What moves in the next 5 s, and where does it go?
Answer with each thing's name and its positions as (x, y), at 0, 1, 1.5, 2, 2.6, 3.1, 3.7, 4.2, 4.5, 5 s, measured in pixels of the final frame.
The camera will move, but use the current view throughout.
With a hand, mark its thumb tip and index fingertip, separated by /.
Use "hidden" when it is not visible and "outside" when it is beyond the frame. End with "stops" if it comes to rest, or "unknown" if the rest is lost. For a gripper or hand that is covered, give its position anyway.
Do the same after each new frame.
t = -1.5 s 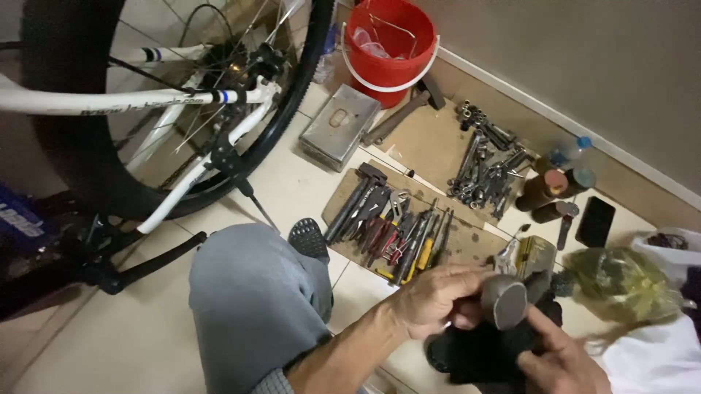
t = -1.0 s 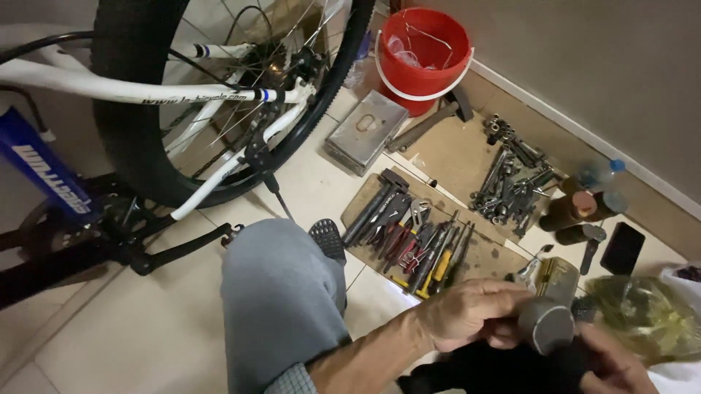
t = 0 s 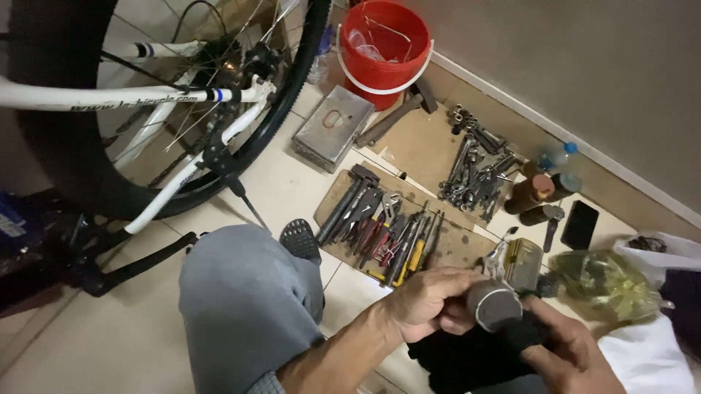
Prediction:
round-headed ratchet wrench: (494, 306) (490, 317) (496, 325) (484, 332) (491, 325) (483, 319) (484, 319) (490, 318) (493, 323) (488, 319)
black wiping cloth: (476, 353) (487, 358) (500, 360) (500, 359) (478, 366) (520, 344) (512, 349) (491, 363) (520, 350) (484, 360)
left hand: (477, 281)/(495, 299) (480, 286)/(480, 313) (489, 294)/(480, 319) (483, 305)/(497, 317) (482, 300)/(484, 314) (478, 290)/(485, 303) (478, 288)/(486, 302) (476, 303)/(492, 297) (478, 299)/(490, 307) (471, 301)/(477, 307)
right hand: (510, 339)/(489, 316) (513, 354)/(509, 345) (512, 358)/(491, 341) (520, 360)/(507, 352) (513, 361)/(511, 354) (521, 361)/(508, 345) (509, 350)/(512, 349) (517, 353)/(512, 350) (522, 351)/(519, 351) (514, 356)/(511, 354)

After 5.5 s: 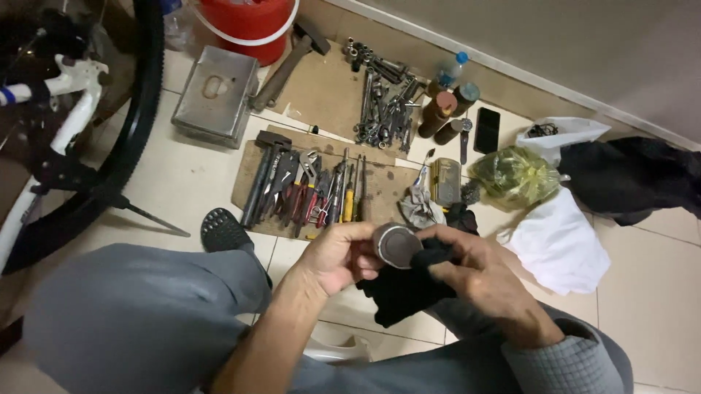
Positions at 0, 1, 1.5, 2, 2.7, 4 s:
round-headed ratchet wrench: (395, 246) (396, 236) (398, 234) (398, 225) (394, 216) (415, 191)
black wiping cloth: (403, 288) (409, 279) (404, 275) (399, 258) (398, 252) (390, 216)
left hand: (380, 232)/(390, 237) (377, 233)/(404, 213) (388, 247)/(411, 228) (399, 236)/(414, 209) (403, 222)/(401, 200) (389, 225)/(388, 276)
right hand: (430, 270)/(410, 250) (404, 260)/(405, 250) (421, 229)/(402, 238) (415, 208)/(404, 222) (416, 206)/(408, 207) (402, 209)/(399, 201)

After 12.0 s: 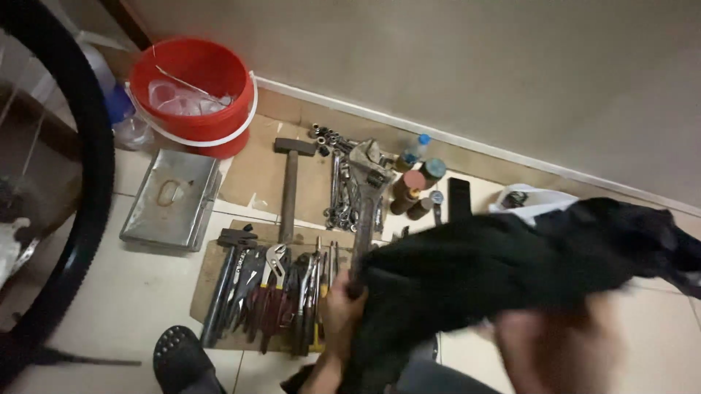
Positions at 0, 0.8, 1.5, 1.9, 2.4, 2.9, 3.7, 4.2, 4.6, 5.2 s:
black wiping cloth: (460, 279) (395, 358) (418, 349) (402, 375) (415, 350) (530, 378) (439, 311) (403, 331) (383, 385) (408, 372)
large adjustable wrench: (366, 213) (444, 256) (449, 291) (434, 280) (441, 279) (405, 306) (425, 354) (431, 302) (421, 296) (439, 297)
left hand: (357, 293)/(358, 280) outside/(386, 387) outside outside/(387, 372) outside/(387, 387) outside/(385, 390) outside outside outside/(388, 382) outside
right hand: (497, 299)/(519, 266) (428, 339)/(435, 309) (446, 319)/(457, 314) (403, 392)/(414, 379) (419, 364)/(419, 358) (612, 379)/(579, 317) (449, 320)/(460, 296) (430, 340)/(430, 309) outside/(401, 391) (413, 391)/(418, 384)

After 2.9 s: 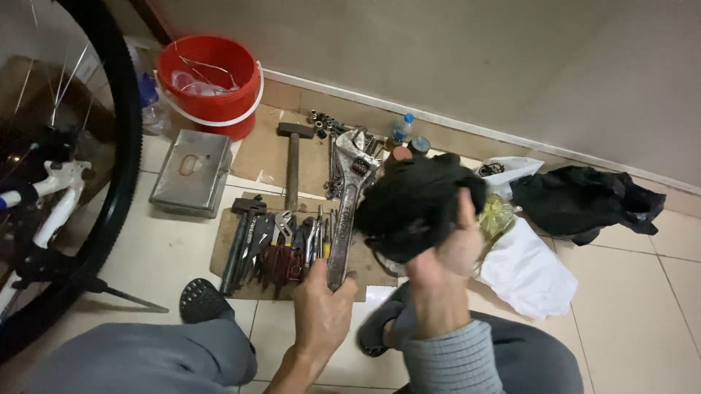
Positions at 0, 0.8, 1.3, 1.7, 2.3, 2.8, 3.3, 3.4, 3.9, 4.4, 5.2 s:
black wiping cloth: (416, 206) (368, 204) (346, 227) (334, 254) (351, 242) (344, 286) (347, 326) (344, 318) (340, 281) (333, 304) (330, 311)
large adjustable wrench: (346, 213) (365, 245) (363, 206) (358, 209) (370, 206) (343, 243) (333, 228) (332, 225) (332, 226) (314, 222) (312, 226)
left hand: (349, 278)/(341, 279) (367, 288)/(360, 291) (358, 288)/(352, 285) (342, 297)/(343, 279) (357, 293)/(352, 288) (337, 230)/(338, 247) (338, 187)/(352, 192) (336, 185)/(349, 190) (337, 187)/(344, 197) (310, 166)/(322, 176) (307, 179)/(320, 188)
right hand: (451, 185)/(434, 162) (375, 209)/(379, 192) (365, 227)/(363, 208) (338, 261)/(347, 255) (356, 255)/(358, 248) (346, 281)/(347, 268) (348, 301)/(353, 307) (351, 311)/(356, 305) (347, 280)/(326, 254) (344, 303)/(326, 289) (347, 309)/(332, 287)

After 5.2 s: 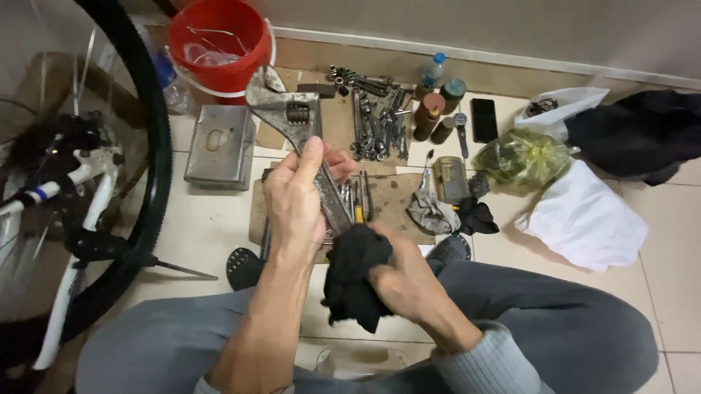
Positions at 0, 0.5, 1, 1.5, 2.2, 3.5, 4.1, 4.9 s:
black wiping cloth: (355, 277) (359, 275) (360, 301) (349, 249) (362, 291) (350, 288) (351, 264) (406, 265)
large adjustable wrench: (326, 192) (326, 187) (327, 212) (353, 237) (320, 209) (316, 213) (335, 226) (345, 219)
left hand: (314, 140)/(331, 148) (308, 158)/(333, 162) (278, 155)/(319, 179) (316, 148)/(353, 169) (245, 137)/(281, 148) (250, 149)/(287, 169) (316, 177)/(338, 204) (318, 181)/(349, 178)
right hand: (373, 275)/(355, 253) (381, 272)/(372, 257) (352, 284)/(366, 293) (337, 221)/(327, 214) (366, 292)/(363, 278) (335, 278)/(342, 269) (343, 282)/(343, 245) (422, 260)/(409, 246)

